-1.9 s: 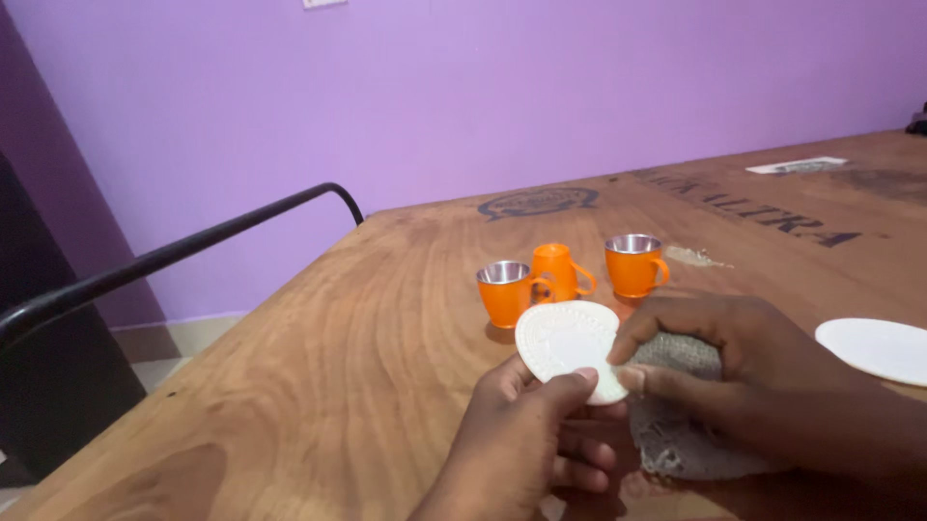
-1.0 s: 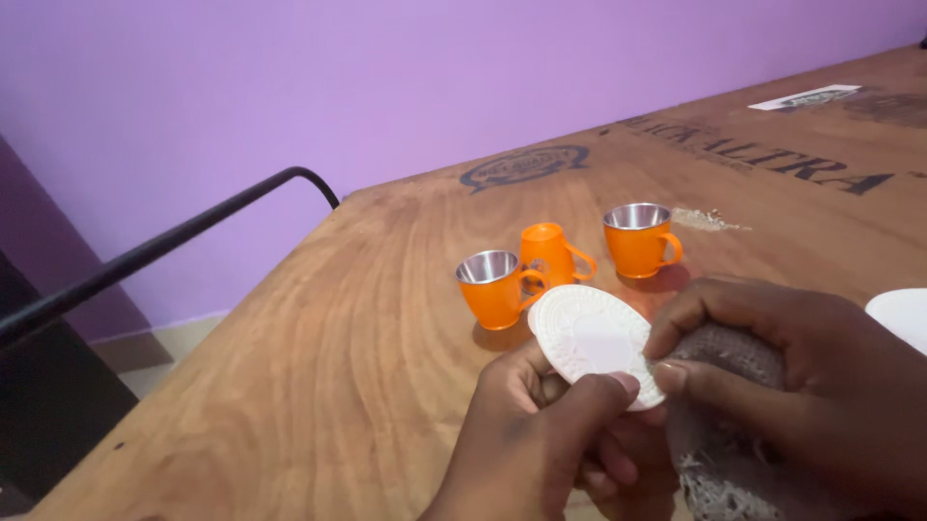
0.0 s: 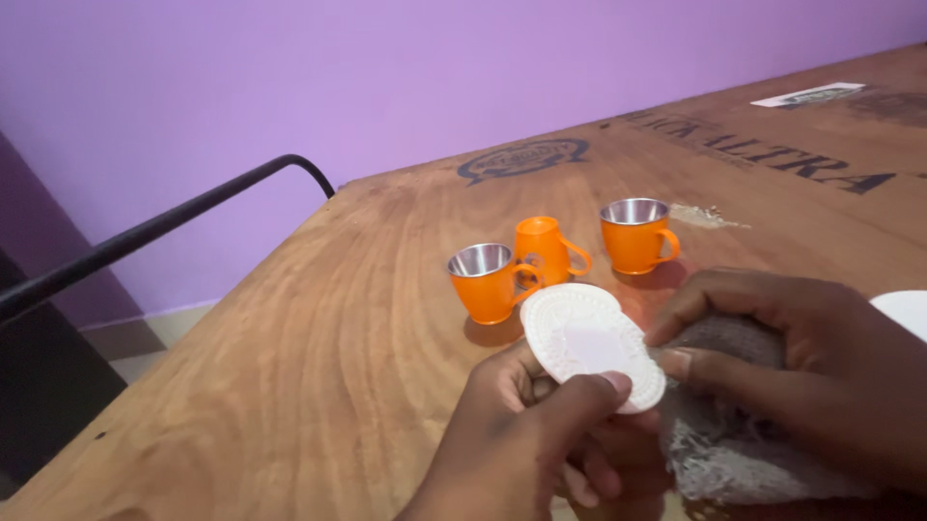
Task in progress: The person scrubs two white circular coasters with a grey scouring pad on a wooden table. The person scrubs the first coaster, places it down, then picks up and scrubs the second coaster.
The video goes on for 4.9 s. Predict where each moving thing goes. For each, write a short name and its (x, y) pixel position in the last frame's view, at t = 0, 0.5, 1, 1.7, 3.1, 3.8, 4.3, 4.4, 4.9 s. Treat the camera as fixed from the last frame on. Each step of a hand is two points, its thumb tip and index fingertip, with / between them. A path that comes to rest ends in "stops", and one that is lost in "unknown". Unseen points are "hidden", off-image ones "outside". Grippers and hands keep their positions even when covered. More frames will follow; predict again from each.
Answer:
white embossed coaster: (595, 355) (590, 350) (591, 346) (585, 339) (590, 351) (594, 356) (592, 341) (594, 343) (598, 361)
grey scouring pad: (729, 410) (723, 406) (721, 401) (719, 423) (709, 419) (712, 412) (718, 435) (715, 435) (704, 412)
left hand: (614, 388)/(625, 374) (606, 384)/(620, 379) (603, 379)/(618, 382) (598, 366)/(613, 371) (574, 348)/(594, 379) (583, 370)/(602, 381) (592, 371)/(588, 363) (602, 383)/(592, 365) (597, 387)/(597, 365)
right hand: (676, 368)/(671, 348) (668, 372)/(657, 357) (664, 364)/(652, 342) (658, 395)/(649, 365) (661, 390)/(654, 369) (664, 381)/(648, 357) (664, 423)/(643, 402) (666, 419)/(647, 401) (665, 407)/(666, 379)

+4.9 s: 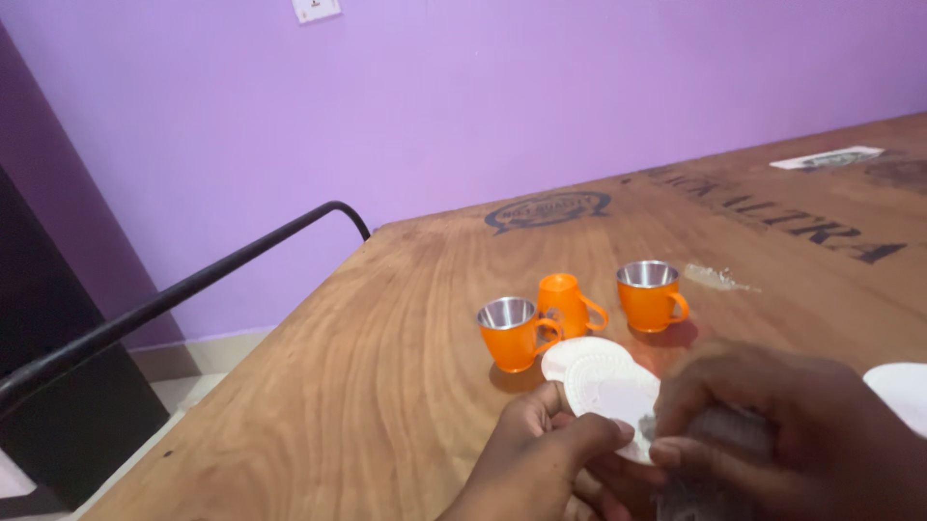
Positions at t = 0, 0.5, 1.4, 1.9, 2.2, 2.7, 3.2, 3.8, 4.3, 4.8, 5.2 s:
white embossed coaster: (620, 408) (619, 407) (607, 410) (603, 419) (597, 447) (598, 481) (591, 435) (601, 447) (605, 451) (611, 452) (601, 451)
grey scouring pad: (720, 463) (738, 453) (726, 469) (724, 471) (725, 480) (717, 475) (737, 464) (745, 441) (747, 452) (749, 462) (720, 450)
left hand: (618, 433)/(619, 412) (615, 435)/(626, 387) (568, 389)/(635, 430) (558, 376)/(599, 414) (561, 383)/(576, 445) (551, 406)/(519, 462) (535, 385)/(531, 408) (546, 396)/(536, 421) (549, 402)/(539, 424) (554, 408)/(543, 424) (546, 406)/(538, 426)
right hand: (683, 456)/(683, 428) (698, 471)/(690, 430) (680, 447)/(668, 420) (680, 472)/(667, 440) (686, 492)/(667, 466) (680, 469)/(661, 443) (692, 444)/(674, 422) (686, 401)/(687, 374) (692, 476)/(665, 453) (741, 442)/(685, 401) (708, 487)/(672, 410)

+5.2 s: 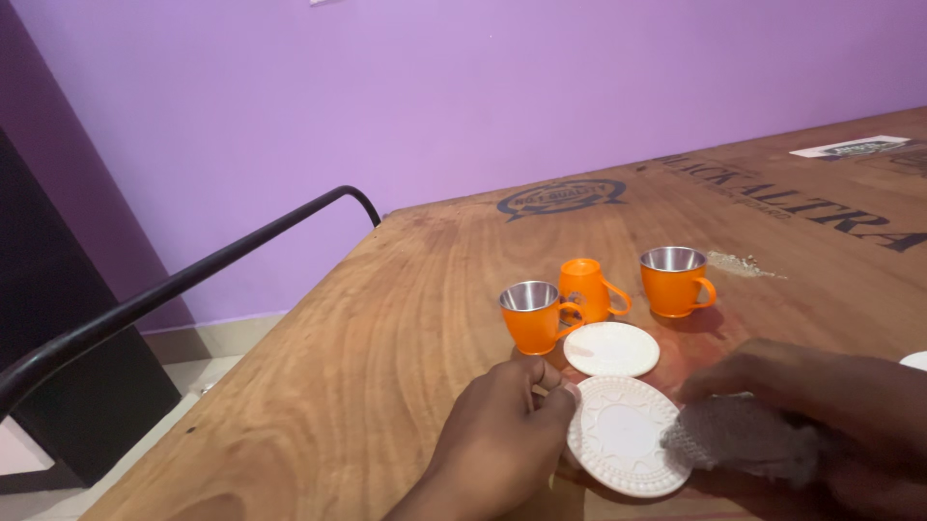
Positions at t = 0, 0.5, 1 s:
white embossed coaster: (629, 436) (634, 446) (640, 452)
grey scouring pad: (746, 439) (727, 477) (717, 434)
left hand: (573, 390)/(563, 410) (574, 403)/(562, 421) (587, 407)/(565, 436)
right hand: (733, 474)/(697, 399) (749, 504)/(690, 440) (736, 430)/(686, 413)

